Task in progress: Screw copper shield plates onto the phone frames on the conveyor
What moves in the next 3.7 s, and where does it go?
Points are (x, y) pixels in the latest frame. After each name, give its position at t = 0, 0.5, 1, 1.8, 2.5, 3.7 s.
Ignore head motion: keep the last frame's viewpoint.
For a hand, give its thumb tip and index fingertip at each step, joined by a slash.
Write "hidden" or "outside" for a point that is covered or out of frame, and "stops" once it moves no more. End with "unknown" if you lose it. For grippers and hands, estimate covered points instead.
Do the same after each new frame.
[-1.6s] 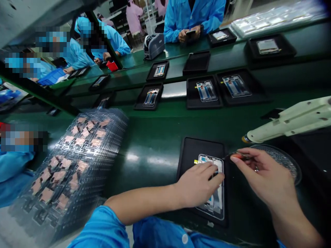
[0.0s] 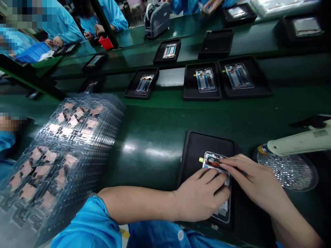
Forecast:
pale green electric screwdriver: (300, 143) (300, 143) (300, 143) outside outside (239, 156)
left hand: (221, 196)/(224, 188) (226, 198)/(225, 176) (224, 198)/(222, 178) (222, 188)/(220, 165) (222, 184)/(221, 163) (221, 186)/(228, 176)
right hand: (225, 164)/(219, 164) (233, 180)/(219, 163) (226, 169)/(215, 162) (278, 129)/(312, 111) (300, 143)/(324, 141) (233, 144)/(257, 135)

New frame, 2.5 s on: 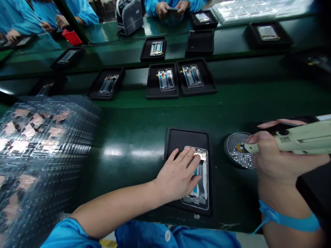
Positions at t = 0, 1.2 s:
pale green electric screwdriver: (295, 141) (217, 149)
left hand: (201, 177)/(199, 157) (200, 179)/(205, 169)
right hand: (254, 131)/(269, 128) (203, 139)/(221, 129)

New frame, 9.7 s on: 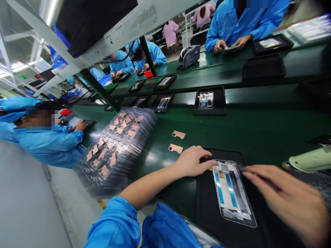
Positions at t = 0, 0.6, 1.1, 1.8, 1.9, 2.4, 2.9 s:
copper shield plate: (242, 167) (247, 156) (235, 164) (228, 168) stops
left hand: (218, 166)/(215, 160) (232, 164)/(227, 161) (241, 183)/(238, 185) (237, 197)/(241, 199) (238, 196)/(241, 192) (240, 201)/(235, 176) (228, 167)/(225, 160)
right hand: (247, 176)/(243, 171) (250, 160)/(252, 159) (246, 167)/(242, 165) (238, 170)/(231, 169) (238, 169)/(230, 167) (250, 187)/(230, 168) (248, 187)/(231, 168)

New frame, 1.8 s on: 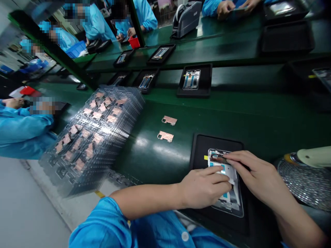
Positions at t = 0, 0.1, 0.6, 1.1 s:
left hand: (226, 187)/(228, 187) (227, 186)/(229, 181) (228, 191)/(226, 166) (219, 157)/(216, 149)
right hand: (230, 160)/(222, 159) (230, 160)/(221, 156) (239, 176)/(222, 159) (237, 176)/(223, 159)

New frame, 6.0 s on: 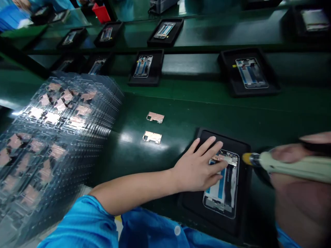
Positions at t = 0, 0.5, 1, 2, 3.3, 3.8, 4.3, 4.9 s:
pale green electric screwdriver: hidden (248, 158) (242, 157) hidden hidden outside outside outside
copper shield plate: (226, 160) (226, 160) (226, 160) (212, 152) hidden hidden hidden hidden
black tray with phone frame: (217, 180) (217, 180) (217, 180) (220, 194) hidden hidden hidden hidden
black tray with phone frame: (249, 72) (249, 72) (249, 72) (249, 72) (176, 96) (211, 186) stops
left hand: (220, 175)/(226, 164) (221, 177)/(228, 163) (220, 176)/(228, 163) (190, 220)/(177, 197) (194, 134)/(190, 133) outside/(210, 197) (169, 159)/(169, 148) (149, 133)/(149, 133)

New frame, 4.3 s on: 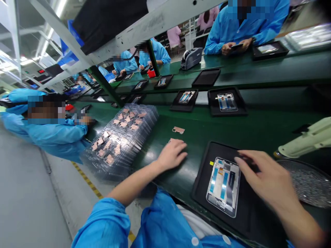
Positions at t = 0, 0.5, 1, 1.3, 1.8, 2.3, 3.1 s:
copper shield plate: (174, 141) (175, 139) (225, 161) (244, 154) (227, 163) (223, 164) (221, 163)
left hand: (187, 156)/(187, 149) (174, 138)/(174, 140) (224, 153)/(226, 147) (231, 174)/(228, 169) (228, 182)/(227, 183) (225, 185)/(227, 187) (229, 193)/(227, 176)
right hand: (240, 163)/(240, 156) (223, 157)/(220, 160) unknown

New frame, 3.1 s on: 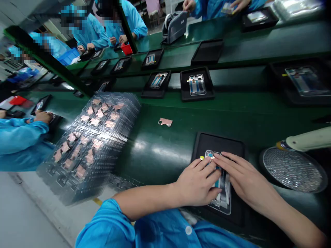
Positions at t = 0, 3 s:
pale green electric screwdriver: (309, 141) (236, 149)
copper shield plate: (214, 158) (227, 160)
left hand: (223, 191)/(220, 171) (231, 183)/(234, 166)
right hand: (230, 173)/(214, 159) (235, 143)/(252, 136)

